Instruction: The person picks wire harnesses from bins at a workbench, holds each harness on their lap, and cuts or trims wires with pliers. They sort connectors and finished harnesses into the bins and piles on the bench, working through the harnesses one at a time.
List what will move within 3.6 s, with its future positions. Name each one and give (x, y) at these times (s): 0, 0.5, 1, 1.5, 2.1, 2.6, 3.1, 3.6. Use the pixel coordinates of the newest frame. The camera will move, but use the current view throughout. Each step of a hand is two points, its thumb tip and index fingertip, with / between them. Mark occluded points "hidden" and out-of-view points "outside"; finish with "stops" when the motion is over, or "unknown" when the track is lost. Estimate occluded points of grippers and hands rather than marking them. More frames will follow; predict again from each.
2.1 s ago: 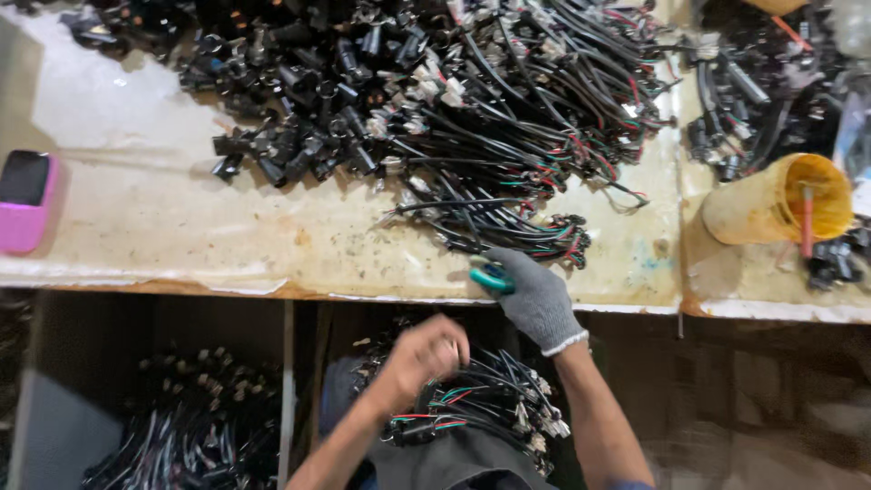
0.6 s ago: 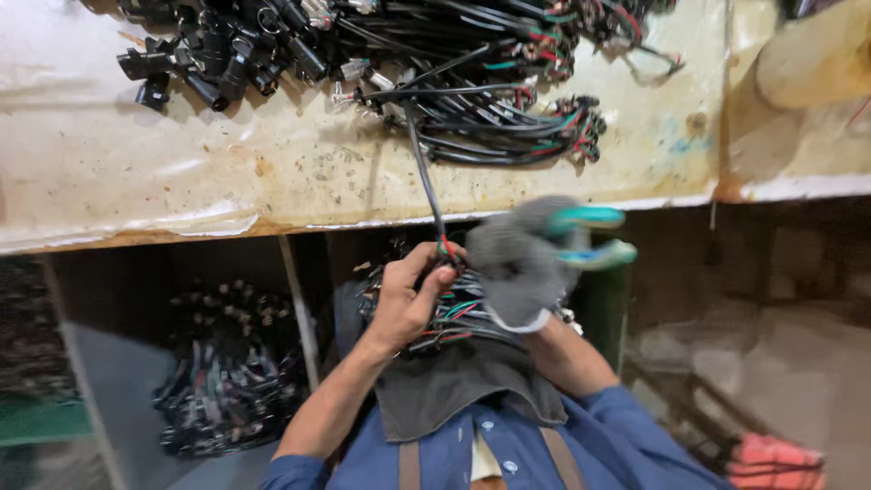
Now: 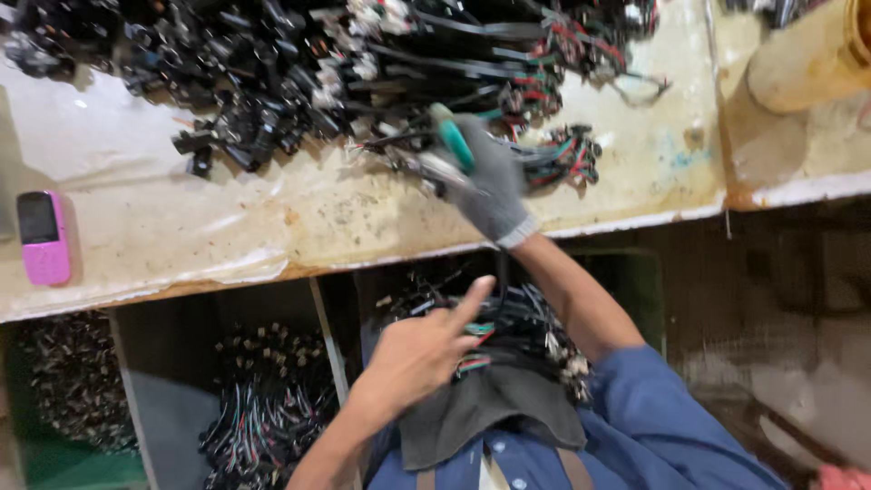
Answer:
teal-handled pliers: (453, 140) (500, 194) (502, 212) (511, 216) (476, 340) (613, 287) (523, 117) (484, 245)
black wire harness: hidden hidden hidden (458, 188) (379, 286) (374, 287) hidden hidden
black ignition lock barrel: hidden hidden hidden hidden (423, 313) (452, 327) hidden hidden
black ignition lock barrel: hidden hidden (351, 189) (352, 216) (352, 216) (352, 216) (352, 216) (389, 231)
left hand: (455, 343)/(464, 286) (277, 112)/(220, 58) (333, 184)/(306, 170) (379, 311)/(392, 276) (446, 307)/(456, 286) (472, 332)/(469, 301) (399, 300)/(407, 267) (378, 239)/(387, 200)
right hand: (443, 146)/(449, 123) (513, 190)/(520, 186) (503, 216)/(519, 200) (504, 219)/(513, 200) (467, 326)/(455, 298) (522, 282)/(504, 279) (545, 116)/(544, 112) (509, 241)/(503, 203)

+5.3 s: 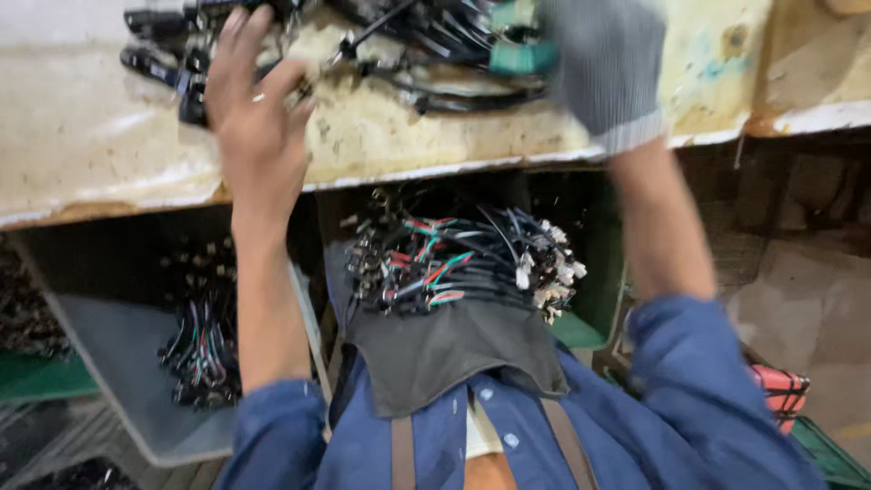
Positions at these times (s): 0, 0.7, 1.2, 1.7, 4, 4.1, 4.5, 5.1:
teal-handled pliers: (520, 44) (503, 162) (494, 147) (482, 242) hidden hidden (481, 175) (649, 67)
black wire harness: hidden (447, 86) (476, 67) (396, 122) hidden hidden hidden hidden
black wire harness: hidden hidden hidden hidden hidden hidden (494, 70) (464, 93)
black ignition lock barrel: (283, 84) (422, 206) (434, 221) (427, 232) hidden hidden hidden hidden
black ignition lock barrel: hidden hidden hidden hidden (516, 132) (516, 132) (407, 196) (436, 198)
left hand: (312, 106)/(301, 75) (422, 222)/(437, 194) (437, 225)/(449, 202) (451, 231)/(451, 215) (539, 149)/(518, 114) (536, 153)/(519, 116) (419, 200)/(419, 183) (452, 206)/(460, 185)
right hand: (553, 25)/(539, 20) (507, 151)/(513, 135) (514, 153)/(508, 140) (458, 243)/(463, 225) unknown

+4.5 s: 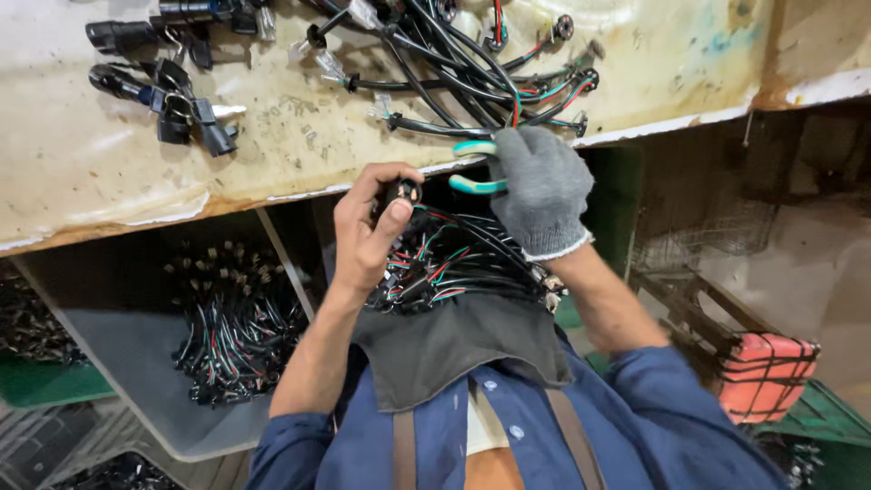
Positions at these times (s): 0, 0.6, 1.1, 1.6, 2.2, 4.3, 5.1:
teal-handled pliers: (476, 167) (646, 47) (491, 224) (494, 206) (628, 190) (658, 42) (575, 140)
black wire harness: (483, 57) (453, 84) (464, 88) (464, 98) (468, 98) hidden hidden
black ignition lock barrel: (401, 195) (431, 195) (442, 202) (438, 208) (465, 203) hidden hidden
black ignition lock barrel: (212, 129) (212, 129) (212, 129) (212, 129) (212, 129) (212, 129) (277, 137)
left hand: (413, 199)/(413, 180) (448, 202)/(455, 179) (468, 200)/(478, 184) (463, 207)/(472, 186) (463, 204)/(477, 186) (412, 331)/(417, 318) (270, 168)/(273, 128)
right hand: (493, 162)/(497, 143) (516, 129)/(520, 118) (472, 210)/(475, 194) (464, 208)/(471, 200) (523, 180)/(538, 176) (596, 81)/(611, 41) (575, 143)/(588, 123)

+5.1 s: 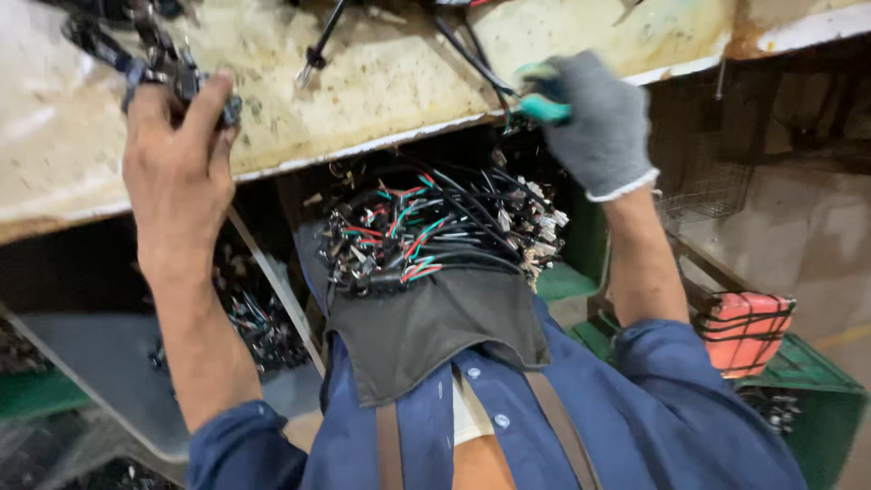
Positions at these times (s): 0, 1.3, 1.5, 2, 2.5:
teal-handled pliers: (542, 95) (528, 207) (448, 242) (575, 117) (483, 29)
black wire harness: (470, 57) (403, 84) (376, 94) (367, 97) (493, 306)
black ignition lock barrel: (220, 106) (406, 198) (394, 214) (403, 216) hidden
left hand: (220, 143)/(216, 97) (421, 209)/(427, 174) (427, 212)/(423, 174) (427, 223)/(422, 178) (399, 262)/(412, 216)
right hand: (542, 99)/(554, 76) (459, 166)/(478, 149) (433, 207)/(436, 201) (428, 143)/(438, 134) (480, 74)/(497, 52)

